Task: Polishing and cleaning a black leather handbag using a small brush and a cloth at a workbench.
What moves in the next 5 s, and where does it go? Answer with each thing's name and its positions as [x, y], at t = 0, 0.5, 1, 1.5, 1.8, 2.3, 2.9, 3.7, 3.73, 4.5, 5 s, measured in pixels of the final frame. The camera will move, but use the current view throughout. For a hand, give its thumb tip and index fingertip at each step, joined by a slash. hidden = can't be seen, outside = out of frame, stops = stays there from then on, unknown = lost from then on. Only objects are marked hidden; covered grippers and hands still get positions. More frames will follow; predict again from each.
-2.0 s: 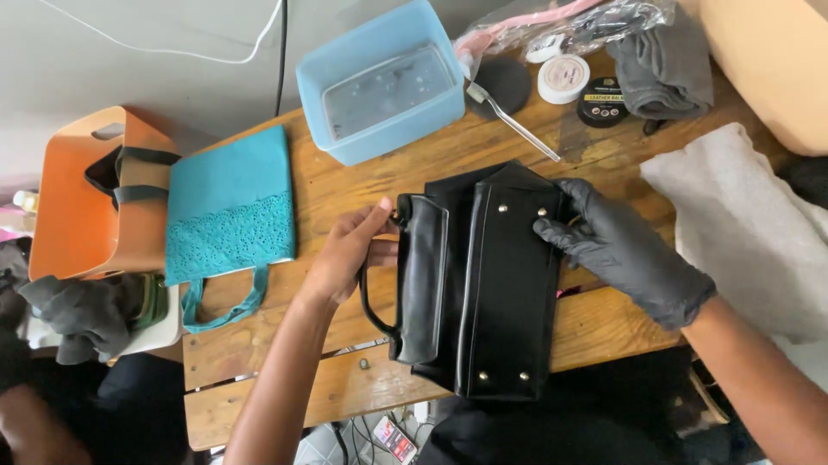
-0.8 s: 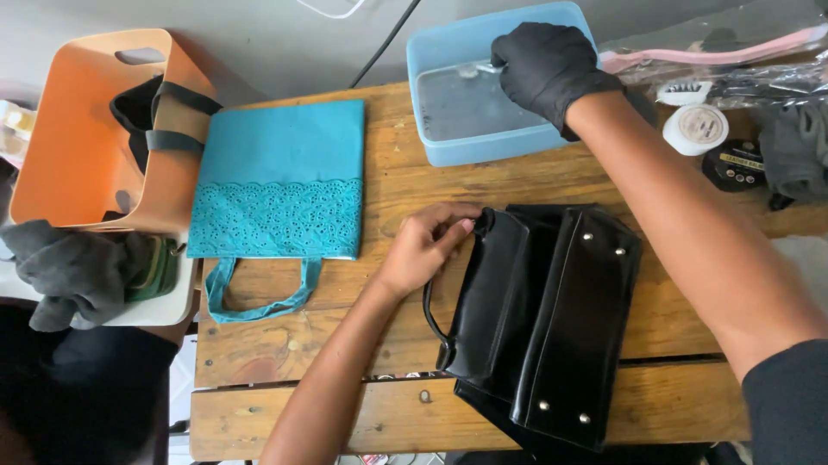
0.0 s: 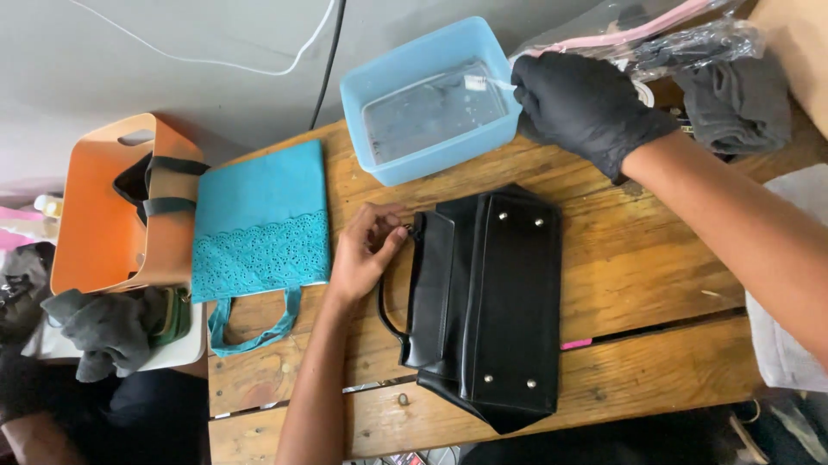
black leather handbag: [481, 307] [481, 302] [476, 297] [469, 290] [472, 293] [473, 303] [472, 302] [473, 298] [473, 300] [480, 293] [482, 293]
clear-handled toothbrush: [512, 88] [540, 129] [532, 236] [526, 217] [526, 219] [514, 218] [506, 209] [507, 212] [507, 213] [561, 202] [580, 216]
left hand: [403, 230]/[405, 210] [471, 251]/[460, 238] [468, 248]/[468, 201] [461, 250]/[466, 200] [463, 249]/[468, 201] [467, 272]/[466, 202] [467, 277]/[448, 192] [465, 277]/[450, 192] [465, 277]/[450, 192] [468, 275]/[454, 193] [471, 274]/[457, 192]
right hand: [528, 108]/[538, 99] [565, 141]/[558, 133] [556, 248]/[539, 236] [564, 234]/[546, 217] [562, 238]/[543, 220] [544, 231]/[532, 218] [536, 222]/[521, 208] [534, 229]/[517, 212] [534, 227]/[519, 211] [588, 216]/[576, 205] [613, 232]/[606, 233]

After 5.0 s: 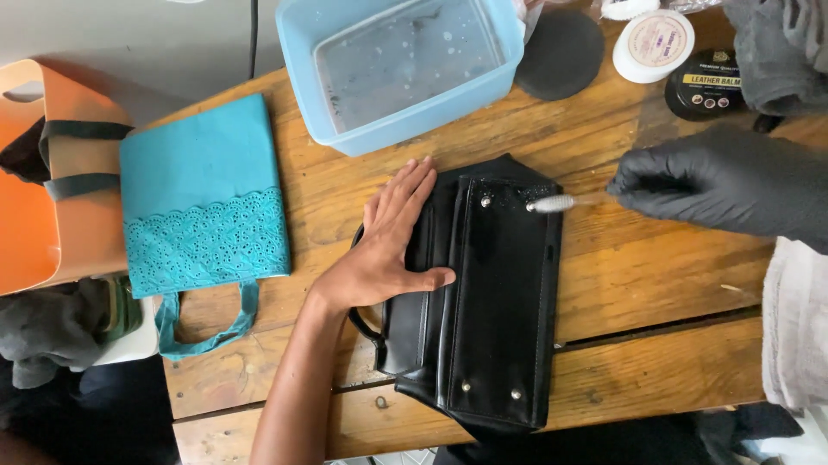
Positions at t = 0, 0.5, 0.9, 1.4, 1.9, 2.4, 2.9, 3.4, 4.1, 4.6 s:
clear-handled toothbrush: [590, 199] [594, 213] [576, 264] [562, 265] [550, 245] [547, 216] [513, 299] [489, 266] [485, 332] [487, 353]
left hand: [455, 273]/[437, 169] [454, 274]/[437, 171] [453, 272]/[438, 168] [453, 273]/[437, 170] [451, 273]/[435, 169] [450, 273]/[433, 170] [444, 263]/[432, 173] [400, 232]/[427, 177] [405, 231]/[429, 179] [415, 251]/[431, 189]
right hand: [626, 213]/[616, 212] [621, 217]/[636, 230] [594, 261]/[611, 271] [600, 277]/[573, 271] [573, 260]/[559, 261] [564, 223]/[582, 220] [532, 307]/[525, 294] [504, 278]/[498, 263] [503, 336]/[490, 324] [515, 362]/[494, 344]

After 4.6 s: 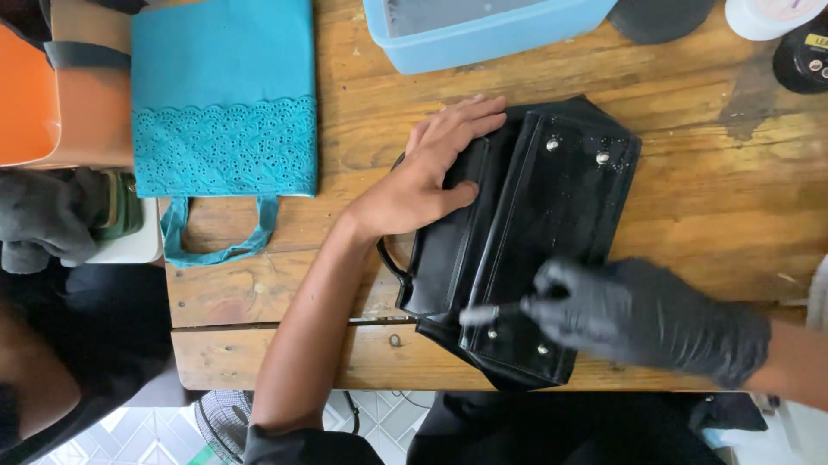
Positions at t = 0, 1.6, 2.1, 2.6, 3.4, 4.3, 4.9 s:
clear-handled toothbrush: [524, 307] [592, 315] [605, 313] [631, 259] [558, 268] [533, 332] [549, 367]
right hand: [553, 321]/[533, 300] [615, 314]/[613, 300] [626, 298]/[624, 292] [638, 278]/[639, 266] [564, 292]/[567, 289] [560, 345]/[551, 328] [579, 396]/[566, 363]

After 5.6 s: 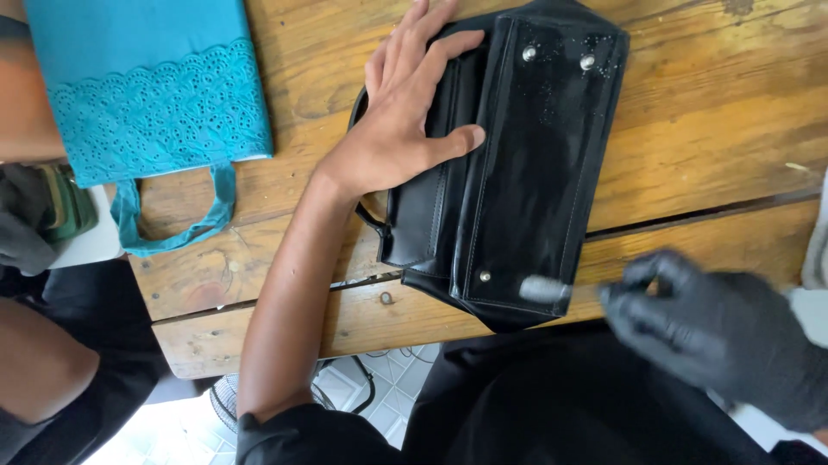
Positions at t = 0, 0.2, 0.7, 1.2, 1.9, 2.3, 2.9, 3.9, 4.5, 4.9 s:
black leather handbag: [497, 163] [495, 162] [495, 163] [495, 163] [496, 166] [499, 167] [489, 175] [491, 186] stops
clear-handled toothbrush: [593, 296] [569, 285] [545, 305] [516, 285] [599, 299] [625, 189] [565, 220] outside outside outside
right hand: [617, 310]/[612, 298] [591, 307]/[583, 287] [578, 318]/[553, 288] [540, 302]/[521, 285] [628, 297]/[621, 281] [642, 211]/[646, 209] [593, 223]/[577, 196] outside outside unknown

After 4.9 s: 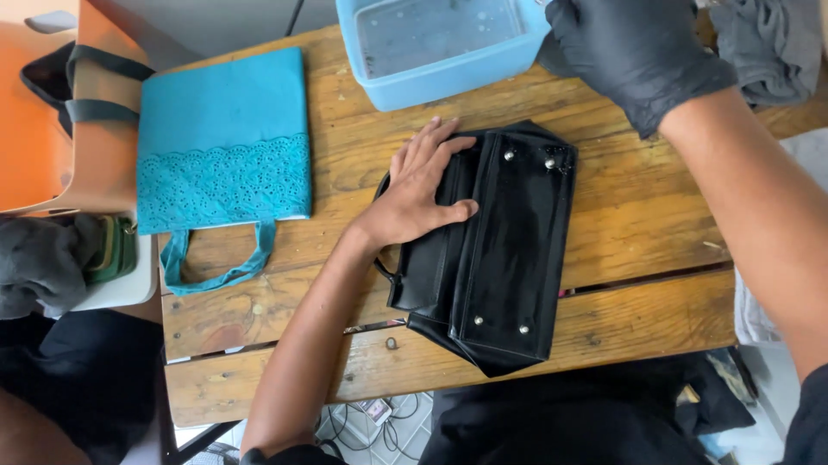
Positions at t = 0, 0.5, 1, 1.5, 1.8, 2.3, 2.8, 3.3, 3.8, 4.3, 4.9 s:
black leather handbag: [481, 248] [480, 248] [483, 241] [484, 233] [486, 232] [488, 233] [489, 231] [488, 235] stops
clear-handled toothbrush: [523, 62] [563, 158] [565, 167] [595, 171] [595, 178] [600, 181] [583, 178] [563, 176] [567, 144] [528, 169] [533, 149]

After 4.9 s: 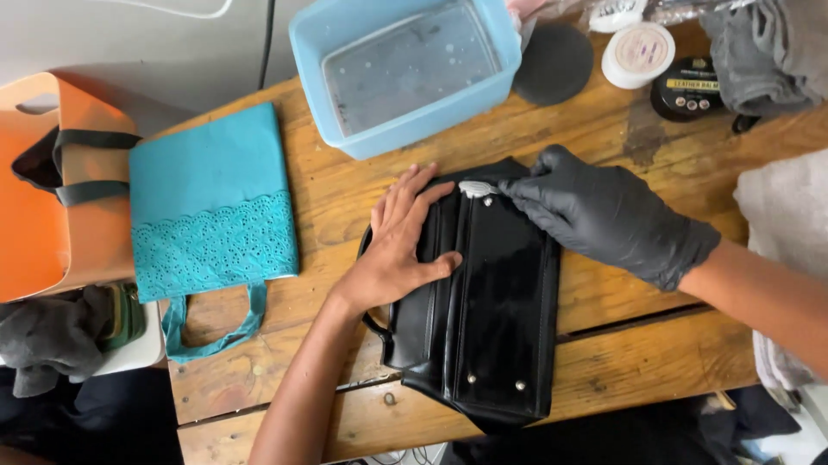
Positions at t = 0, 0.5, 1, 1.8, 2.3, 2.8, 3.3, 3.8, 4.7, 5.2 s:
clear-handled toothbrush: [515, 192] [512, 199] [502, 251] [504, 246] [509, 225] [515, 265] [498, 330] [505, 271] [532, 343] [568, 265]
left hand: [460, 257]/[455, 188] [461, 259]/[455, 187] [453, 275]/[456, 187] [447, 268]/[455, 186] [432, 228]/[453, 193] [439, 183]/[447, 172] [437, 177]/[430, 182] [438, 186]/[441, 180] stops
right hand: [525, 210]/[507, 186] [523, 222]/[510, 205] [514, 261]/[485, 245] [513, 258]/[493, 248] [520, 240]/[504, 218] [524, 279]/[507, 264] [525, 343]/[492, 328] [523, 290]/[503, 267] [588, 346]/[521, 331] [594, 286]/[572, 270]

